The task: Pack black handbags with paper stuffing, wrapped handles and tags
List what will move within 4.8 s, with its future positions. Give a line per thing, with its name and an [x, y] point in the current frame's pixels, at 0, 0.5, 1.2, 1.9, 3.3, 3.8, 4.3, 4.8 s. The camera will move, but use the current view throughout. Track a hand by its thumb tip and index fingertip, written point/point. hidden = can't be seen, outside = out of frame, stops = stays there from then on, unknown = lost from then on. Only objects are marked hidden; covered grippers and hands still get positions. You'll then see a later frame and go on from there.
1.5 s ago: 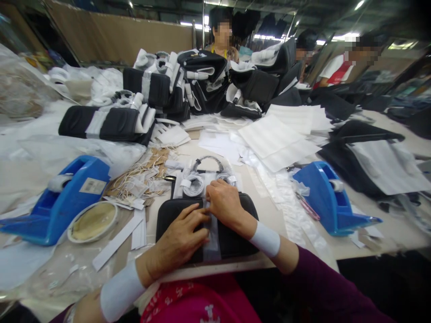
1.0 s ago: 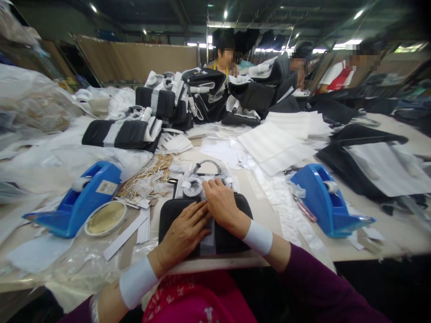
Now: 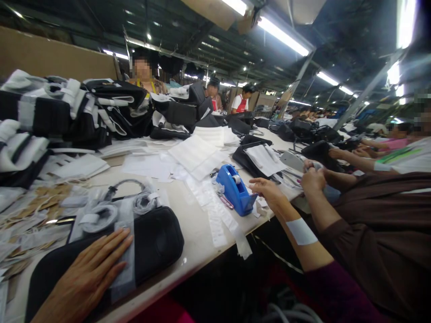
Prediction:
piece of clear tape: hidden [257, 209] [119, 242] [121, 228] hidden hidden hidden hidden
piece of clear tape: hidden hidden hidden hidden hidden hidden [254, 206] [121, 233]
right hand: [251, 188]/[251, 183] [259, 215]/[261, 219] [115, 224]/[122, 226] [114, 221]/[116, 218] [225, 177]/[222, 173] [246, 188]/[247, 185] [255, 208]/[258, 214] [127, 231]/[132, 234]

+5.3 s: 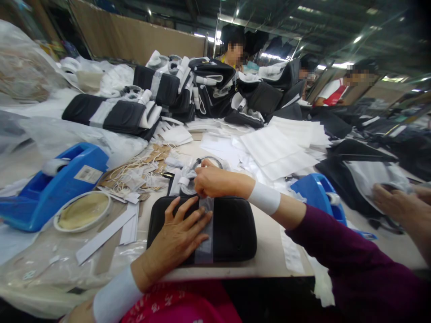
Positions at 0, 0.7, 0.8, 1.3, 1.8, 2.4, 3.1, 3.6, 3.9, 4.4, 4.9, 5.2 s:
brown hang tag with string: hidden hidden hidden hidden hidden hidden hidden [177, 117] [213, 136] [221, 132] [219, 134] [220, 138]
pale hang tag with string: hidden hidden hidden hidden hidden hidden hidden [174, 115] [205, 117] [211, 115] [214, 117] [215, 118]
left hand: [207, 235]/[214, 216] [206, 233]/[215, 217] [205, 233]/[215, 216] [201, 233]/[213, 215] [169, 205]/[163, 188] [154, 185]/[158, 177] [180, 143]/[177, 144] [178, 105]/[174, 106] [209, 110]/[205, 111] [215, 102]/[209, 104] stops
right hand: [203, 191]/[205, 197] [202, 189]/[205, 181] [204, 184]/[206, 176] [214, 160]/[207, 159] [234, 180]/[237, 175] [243, 169]/[243, 167] [220, 133]/[220, 134] [218, 129]/[215, 129] [216, 128]/[213, 120] [218, 122]/[215, 123] stops

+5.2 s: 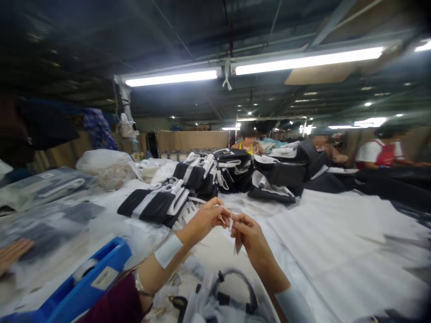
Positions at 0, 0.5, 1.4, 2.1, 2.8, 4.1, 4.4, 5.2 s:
brown hang tag with string: [238, 242] [240, 245] hidden hidden hidden [241, 283] [250, 285] [281, 292]
pale hang tag with string: [229, 223] [212, 215] hidden hidden hidden hidden hidden hidden
left hand: [228, 206]/[223, 207] [212, 197]/[209, 196] [244, 288]/[250, 296] [247, 298]/[253, 295] [247, 301]/[252, 296] [235, 288]/[236, 268] [231, 302]/[242, 310] [261, 295]/[264, 294]
right hand: [233, 221]/[235, 223] [234, 231]/[233, 229] [255, 245]/[251, 250] [256, 284]/[249, 290] [254, 282]/[251, 288] [247, 287]/[242, 290] [260, 312]/[245, 291] [286, 302]/[277, 298]

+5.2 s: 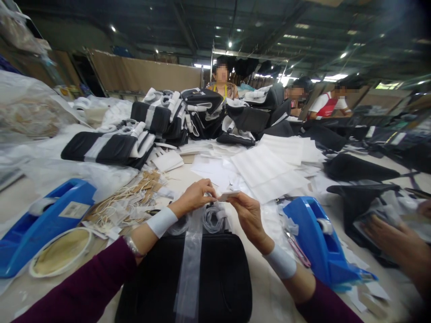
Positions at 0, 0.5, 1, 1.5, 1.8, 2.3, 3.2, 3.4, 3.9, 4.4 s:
black handbag with wrapped handles: [189, 267] [189, 267] [179, 270] [174, 274] [176, 275] [179, 261] [243, 243] [248, 248] [244, 243] [236, 245]
brown hang tag with string: [228, 196] [218, 167] hidden hidden hidden hidden [217, 195] stops
left hand: [215, 200]/[217, 200] [194, 195]/[200, 184] [137, 261]/[146, 249] [142, 259]/[159, 245] [143, 272]/[157, 245] [144, 251]/[137, 225] [245, 227]/[239, 239] [242, 231]/[242, 237] [233, 237]/[233, 233] [232, 236]/[233, 236]
right hand: [228, 198]/[223, 197] [221, 171]/[219, 172] [237, 236]/[235, 233] [221, 241]/[213, 247] [226, 249]/[222, 242] [219, 244]/[216, 232] [255, 263]/[253, 237] [254, 273]/[253, 245] [252, 278]/[248, 258] [239, 269]/[235, 253]

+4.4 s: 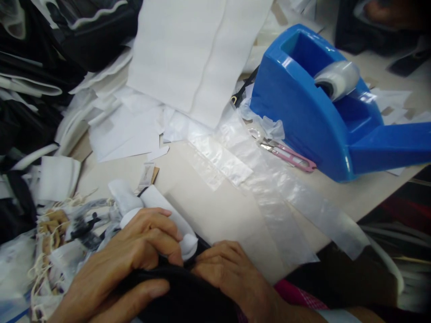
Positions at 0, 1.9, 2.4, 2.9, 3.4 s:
black handbag with wrapped handles: [172, 298] [155, 234] [148, 239] [141, 244] [153, 306]
white paper strip: hidden [7, 127] outside hidden [194, 215]
left hand: [161, 279]/[156, 289] [210, 214]/[198, 224] unknown

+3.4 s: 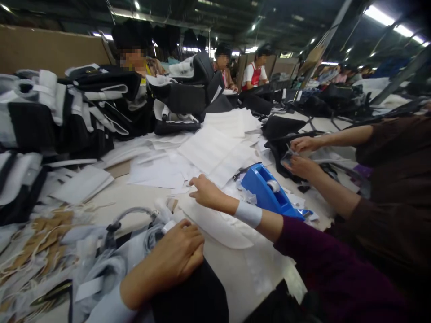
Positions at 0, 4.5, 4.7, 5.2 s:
black handbag with wrapped handles: [165, 296] [119, 268] [151, 307] [122, 255]
left hand: [205, 247]/[199, 260] [200, 245]/[196, 254] [195, 235]/[191, 244] [200, 241]/[194, 241]
right hand: [187, 199]/[188, 190] [158, 147]/[143, 130] [191, 214]/[168, 215] [49, 160]/outside

